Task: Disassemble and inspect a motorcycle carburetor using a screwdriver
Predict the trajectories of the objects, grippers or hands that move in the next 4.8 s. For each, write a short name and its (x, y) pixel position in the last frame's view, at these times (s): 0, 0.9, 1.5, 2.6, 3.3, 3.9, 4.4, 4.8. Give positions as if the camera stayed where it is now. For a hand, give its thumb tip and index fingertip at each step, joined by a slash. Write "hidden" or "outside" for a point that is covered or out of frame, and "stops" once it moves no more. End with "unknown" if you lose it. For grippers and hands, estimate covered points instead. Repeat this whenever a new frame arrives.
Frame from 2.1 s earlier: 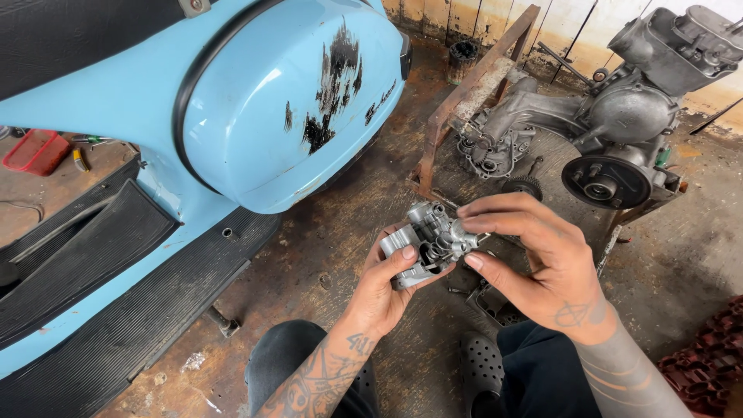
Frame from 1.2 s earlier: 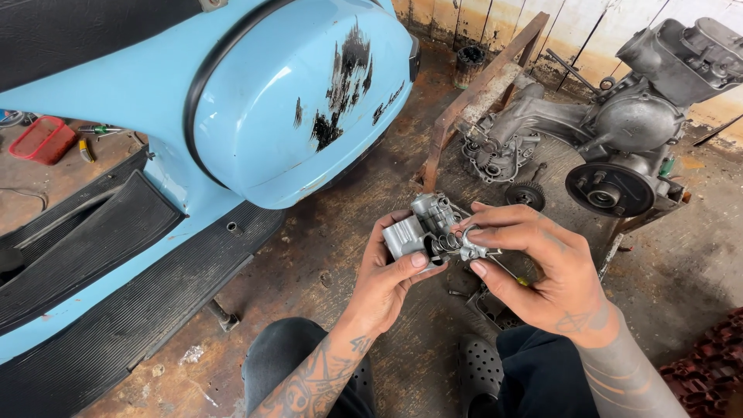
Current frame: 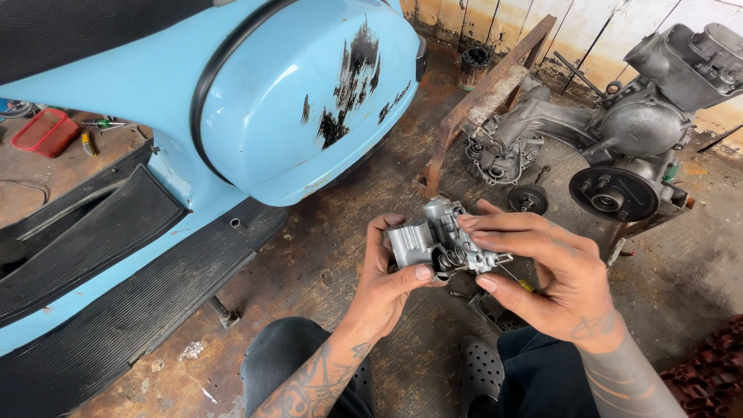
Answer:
silver metal carburetor: (439, 240) (429, 237) (423, 248) (419, 247) (428, 253) (435, 264) (440, 273) (447, 296)
left hand: (425, 272)/(406, 218) (418, 269)/(387, 221) (426, 276)/(397, 224) (425, 294)/(388, 223) (423, 294)/(399, 230) (433, 310)/(406, 233) (442, 311)/(427, 238) (451, 330)/(427, 255)
right hand: (479, 282)/(478, 246) (460, 282)/(463, 243) (445, 292)/(444, 259) (444, 307)/(445, 287) (445, 310)/(446, 281) (450, 313)/(440, 283) (457, 313)/(443, 275) (465, 327)/(450, 293)

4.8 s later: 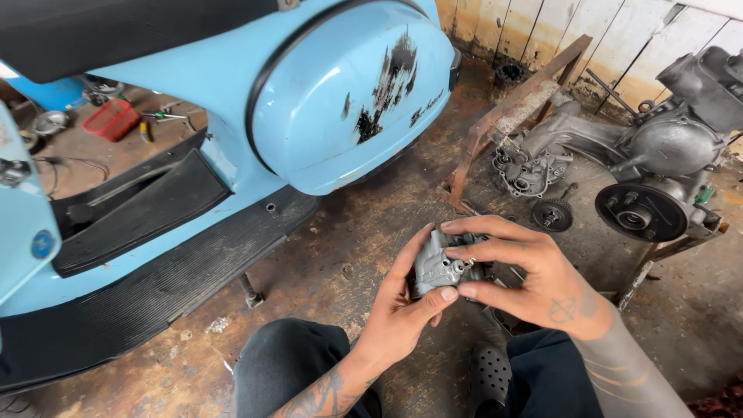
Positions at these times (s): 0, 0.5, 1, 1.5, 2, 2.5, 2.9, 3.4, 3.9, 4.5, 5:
silver metal carburetor: (448, 262) (461, 301) (470, 321) (476, 319) (473, 316) stops
left hand: (450, 291)/(432, 228) (469, 341)/(447, 264) (480, 358)/(456, 286) (481, 354)/(467, 296) (473, 350)/(456, 291) (480, 340)/(470, 287) (481, 333)/(463, 289) (479, 331)/(463, 290) (480, 332)/(458, 299) (481, 338)/(465, 297) (482, 334)/(462, 294)
right hand: (463, 288)/(451, 258) (481, 331)/(468, 296) (492, 349)/(478, 309) (500, 349)/(486, 314) (485, 340)/(466, 313) (488, 332)/(471, 307) (483, 335)/(474, 302) (480, 334)/(472, 309) (482, 333)/(471, 312) (483, 336)/(469, 319) (481, 333)/(470, 311)

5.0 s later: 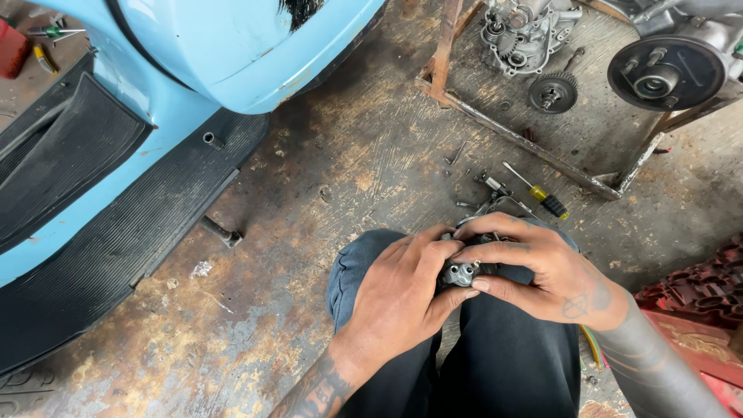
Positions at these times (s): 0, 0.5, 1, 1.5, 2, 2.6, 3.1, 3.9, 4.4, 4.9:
left hand: (480, 291)/(453, 244) (476, 290)/(451, 250) (480, 294)/(446, 250) (478, 293)/(446, 253) (472, 287)/(444, 255) (468, 291)/(445, 258) (467, 288)/(446, 260) (464, 293)/(447, 269) (461, 297)/(447, 264) (468, 302)/(448, 272)
right hand: (479, 286)/(465, 261) (468, 292)/(464, 264) (469, 293)/(458, 267) (469, 295)/(457, 266) (470, 288)/(457, 263) (471, 291)/(465, 265) (472, 284)/(472, 268) (475, 291)/(470, 271) (476, 294)/(467, 261) (500, 279)/(493, 234)

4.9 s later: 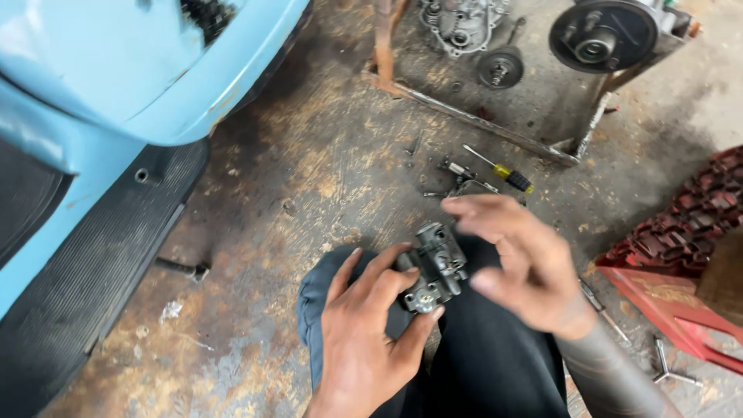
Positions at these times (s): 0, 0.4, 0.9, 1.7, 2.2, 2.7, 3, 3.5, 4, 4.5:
right hand: (467, 286)/(454, 241) (440, 317)/(435, 276) (447, 308)/(440, 284) (445, 314)/(432, 288) (446, 318)/(433, 296) (445, 315)/(435, 292) (442, 318)/(434, 299) (442, 319)/(436, 303) (440, 318)/(436, 304) (443, 318)/(432, 299)

